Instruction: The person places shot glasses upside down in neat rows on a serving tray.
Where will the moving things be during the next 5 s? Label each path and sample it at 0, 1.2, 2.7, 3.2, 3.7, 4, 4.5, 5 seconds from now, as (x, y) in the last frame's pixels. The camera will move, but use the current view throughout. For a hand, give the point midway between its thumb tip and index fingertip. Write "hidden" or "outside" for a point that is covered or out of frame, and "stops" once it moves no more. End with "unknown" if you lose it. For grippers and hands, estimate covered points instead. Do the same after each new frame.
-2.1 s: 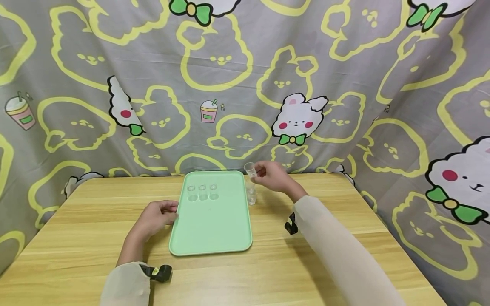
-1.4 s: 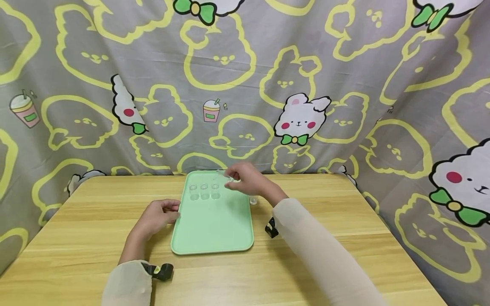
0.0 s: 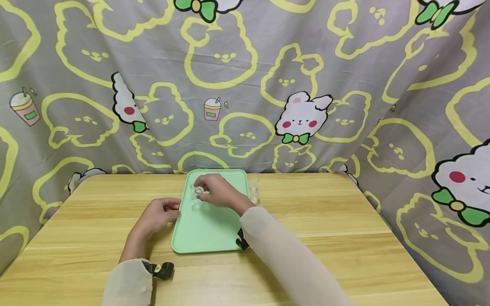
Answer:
right hand: (194, 193) (192, 200) (193, 196) (193, 195) (195, 190) (204, 183) (225, 177) (245, 179)

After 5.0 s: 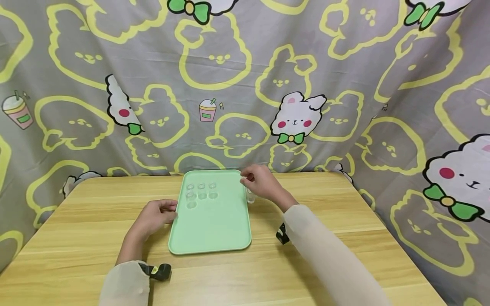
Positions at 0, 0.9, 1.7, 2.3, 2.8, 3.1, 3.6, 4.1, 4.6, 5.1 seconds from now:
clear shot glass: (250, 196) (250, 196) (251, 195) (251, 196) (252, 195) (252, 193) (250, 191) (235, 191) (227, 193) (220, 194)
right hand: (241, 179) (255, 192) (254, 201) (251, 203) (253, 202) (254, 200) (252, 196) (240, 195) (230, 194) (221, 192)

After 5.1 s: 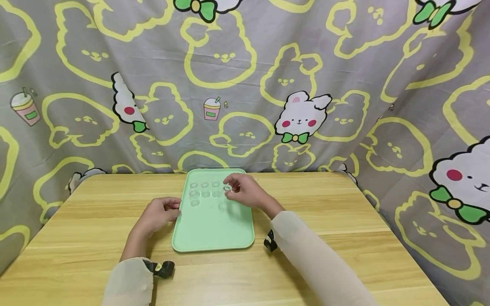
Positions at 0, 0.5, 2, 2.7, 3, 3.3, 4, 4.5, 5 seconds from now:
clear shot glass: (224, 193) (217, 192) (206, 198) stops
right hand: (225, 190) (217, 190) (204, 195) (204, 194) (204, 194) (204, 194) (209, 190) (226, 185) (245, 181)

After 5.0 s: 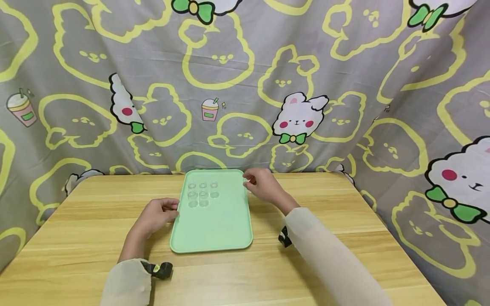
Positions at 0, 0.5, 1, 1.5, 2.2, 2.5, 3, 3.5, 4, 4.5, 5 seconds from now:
clear shot glass: (251, 185) (251, 185) (252, 184) (253, 184) (252, 185) (252, 185) (252, 184) (251, 177) (247, 177) (243, 181) (236, 186)
right hand: (243, 181) (254, 180) (256, 183) (254, 184) (251, 188) (251, 189) (251, 189) (252, 184) (248, 182) (243, 185) (238, 190)

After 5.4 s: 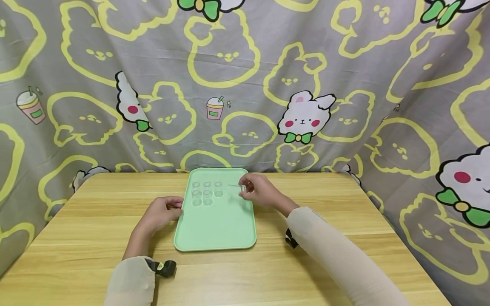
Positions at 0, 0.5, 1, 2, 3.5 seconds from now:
clear shot glass: (236, 187) (230, 190) (224, 194) (220, 197) (218, 198)
right hand: (239, 191) (231, 191) (223, 192) stops

